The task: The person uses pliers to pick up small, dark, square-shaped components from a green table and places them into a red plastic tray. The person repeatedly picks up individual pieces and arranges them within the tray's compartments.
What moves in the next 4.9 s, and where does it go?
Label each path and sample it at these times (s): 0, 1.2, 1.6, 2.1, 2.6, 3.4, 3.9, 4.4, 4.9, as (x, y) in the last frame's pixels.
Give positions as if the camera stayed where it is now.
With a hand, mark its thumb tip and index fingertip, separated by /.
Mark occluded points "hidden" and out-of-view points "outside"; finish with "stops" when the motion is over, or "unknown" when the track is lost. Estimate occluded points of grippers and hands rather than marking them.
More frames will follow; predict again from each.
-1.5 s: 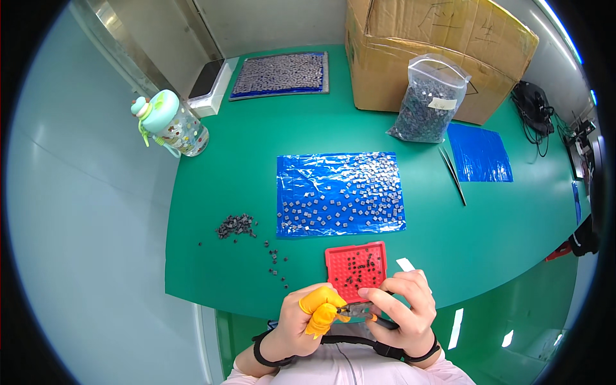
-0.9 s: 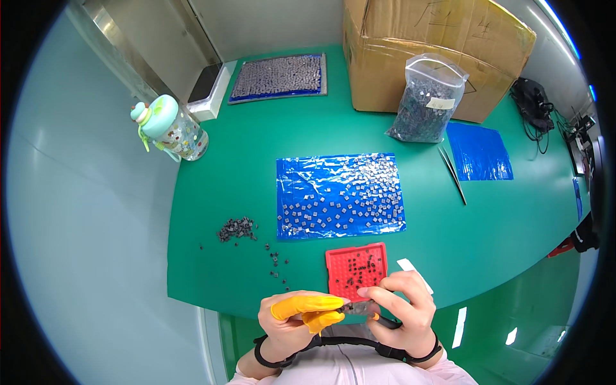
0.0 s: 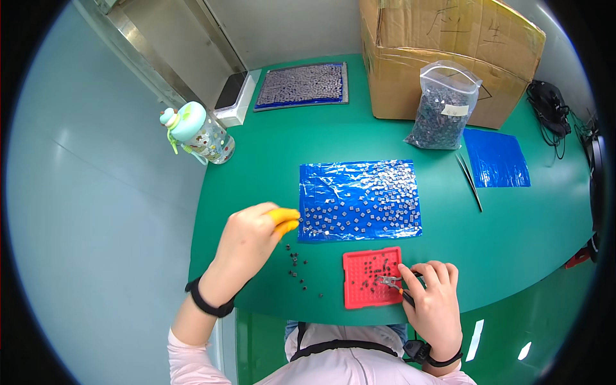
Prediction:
pliers with black and orange handles: (398, 284) (393, 281) (394, 281) (405, 281) (394, 286) (383, 318) stops
left hand: (294, 225)/(294, 215) (351, 291)/(371, 275) (342, 285)/(358, 270) (310, 269)/(317, 255) (274, 242)/(274, 231) (327, 319)/(332, 297) (324, 324)/(338, 304) (347, 321)/(353, 311) (353, 323)/(355, 314)
right hand: (409, 297)/(405, 269) (401, 293)/(399, 266) (402, 295)/(401, 268) (410, 296)/(410, 268) (403, 301)/(399, 272) (389, 324)/(379, 300) (392, 324)/(382, 301) (390, 326)/(383, 306) (391, 325)/(384, 306)

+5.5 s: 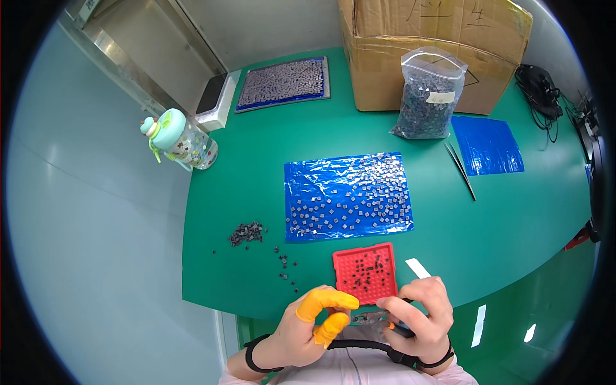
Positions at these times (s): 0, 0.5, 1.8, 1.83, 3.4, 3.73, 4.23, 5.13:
pliers with black and orange handles: (385, 320) (384, 329) (385, 327) (385, 327) (389, 314) (375, 309) (386, 303) (383, 304)
small dark square component: (352, 326) (354, 331) (351, 328) (351, 328) (359, 314) (334, 310) hidden hidden
left hand: (347, 317)/(350, 306) (341, 330)/(350, 324) (347, 329)/(352, 315) (346, 329)/(352, 317) (359, 320)/(354, 304) (330, 314)/(332, 302) (251, 260)/(248, 248) (258, 265)/(257, 256)
right hand: (390, 325)/(381, 305) (383, 331)/(377, 312) (385, 329)/(378, 311) (384, 330)/(377, 312) (391, 323)/(383, 301) (385, 319)/(373, 299) (393, 312)/(382, 292) (393, 312)/(381, 293)

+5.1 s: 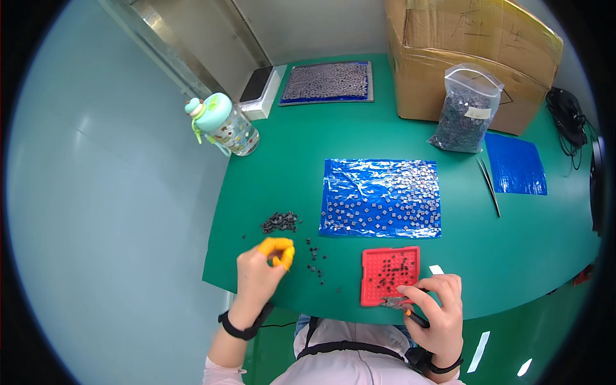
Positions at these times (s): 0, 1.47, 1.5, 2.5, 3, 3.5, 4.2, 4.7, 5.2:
pliers with black and orange handles: (405, 305) (433, 298) (433, 296) (404, 315) (402, 314) (403, 315) (401, 315) (408, 308) (411, 311)
small dark square component: hidden hidden hidden (360, 307) (373, 308) (376, 309) (371, 308) (381, 298) (375, 302)
left hand: (288, 254)/(289, 245) (378, 302)/(391, 288) (379, 304)/(394, 289) (362, 298)/(359, 293) (371, 304)/(366, 294) (372, 302)/(369, 294) (375, 308)/(377, 298) (377, 303)/(374, 286) (372, 289)/(367, 291)
right hand: (412, 314)/(405, 293) (429, 304)/(434, 289) (428, 302)/(433, 286) (395, 319)/(400, 295) (403, 314)/(402, 290) (403, 317)/(404, 294) (399, 320)/(403, 295) (404, 316)/(409, 288) (406, 317)/(411, 290)

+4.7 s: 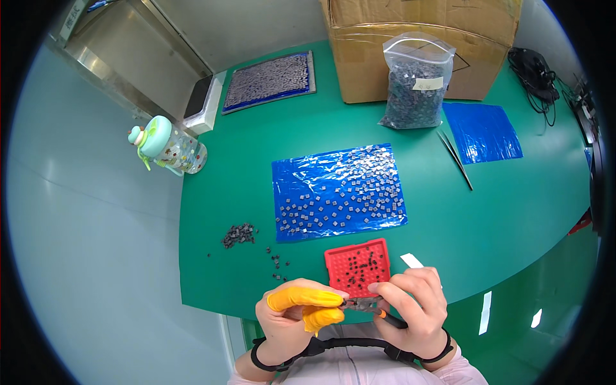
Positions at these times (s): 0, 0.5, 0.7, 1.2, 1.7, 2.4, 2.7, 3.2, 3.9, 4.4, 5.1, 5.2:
pliers with black and orange handles: (379, 307) (382, 310) (391, 291) (388, 275) (430, 254) (429, 253) (429, 253) (430, 253) (432, 252) (421, 265) (378, 311) (379, 310)
small dark square component: (343, 304) (338, 308) (330, 311) hidden hidden hidden hidden hidden hidden hidden hidden hidden
left hand: (340, 310)/(331, 294) (333, 295)/(328, 298) (327, 307)/(328, 298) (313, 287)/(319, 276) (280, 197)/(286, 190) (281, 202)/(288, 195) (273, 199)/(280, 188) (218, 254)/(217, 246) (235, 259)/(236, 247) (262, 276)/(259, 264) (322, 314)/(322, 290) (320, 314)/(323, 291)
right hand: (378, 314)/(374, 289) (380, 316)/(376, 292) (394, 299)/(390, 274) (395, 286)/(394, 264) (429, 265)/(433, 244) (429, 262)/(432, 241) (428, 262)/(432, 241) (431, 262)/(432, 242) (432, 260)/(434, 241) (419, 274)/(419, 251) (382, 314)/(368, 292) (383, 314)/(370, 292)

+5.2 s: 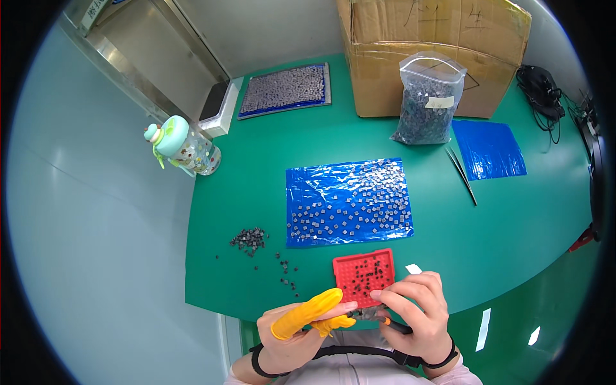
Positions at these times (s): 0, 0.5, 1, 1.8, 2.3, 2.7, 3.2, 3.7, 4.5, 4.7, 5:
pliers with black and orange handles: (383, 315) (387, 320) (380, 328) (386, 322) (399, 293) (398, 287) (399, 287) (402, 286) (386, 304) (382, 317) (387, 319)
small dark square component: (350, 315) (356, 321) (348, 330) (355, 323) (335, 314) (315, 272) (299, 237) hidden hidden hidden hidden
small dark square component: hidden hidden hidden hidden hidden hidden hidden hidden (314, 302) (347, 314) (357, 319)
left hand: (328, 317)/(332, 294) (335, 319)/(345, 301) (343, 331)/(343, 329) (350, 324)/(347, 308) (335, 304)/(334, 302) (279, 253)/(283, 240) (288, 247)/(293, 235) (251, 252)/(253, 241) (306, 305)/(301, 288) (340, 315)/(335, 292) (336, 315)/(341, 295)
right hand: (387, 320)/(376, 297) (389, 325)/(381, 303) (382, 330)/(375, 312) (389, 327)/(380, 306) (404, 302)/(402, 278) (406, 294)/(402, 271) (407, 295)/(405, 272) (407, 296)/(406, 272) (386, 313)/(382, 288) (383, 321)/(376, 299) (387, 324)/(383, 301)

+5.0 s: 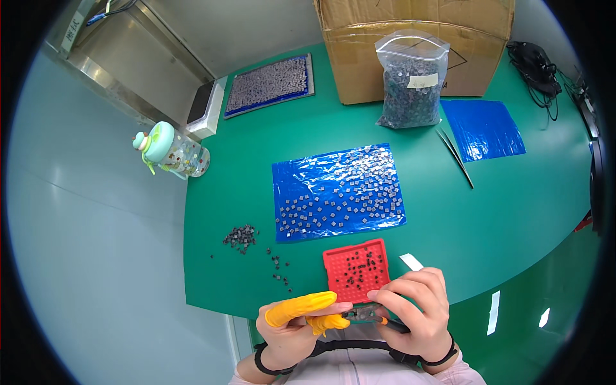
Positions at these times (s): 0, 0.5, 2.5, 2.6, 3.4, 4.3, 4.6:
pliers with black and orange handles: (379, 314) (382, 316) (391, 284) (391, 284) (387, 298) (379, 313) (375, 319)
left hand: (324, 310)/(326, 291) (336, 316)/(335, 291) (271, 278)/(269, 267) (266, 276)/(263, 265) (290, 299)/(281, 290) (342, 316)/(339, 290) (339, 321)/(341, 315)
right hand: (381, 318)/(372, 296) (380, 320)/(377, 299) (396, 291)/(388, 271) (396, 290)/(388, 271) (387, 304)/(377, 283) (379, 318)/(372, 296) (378, 320)/(369, 301)

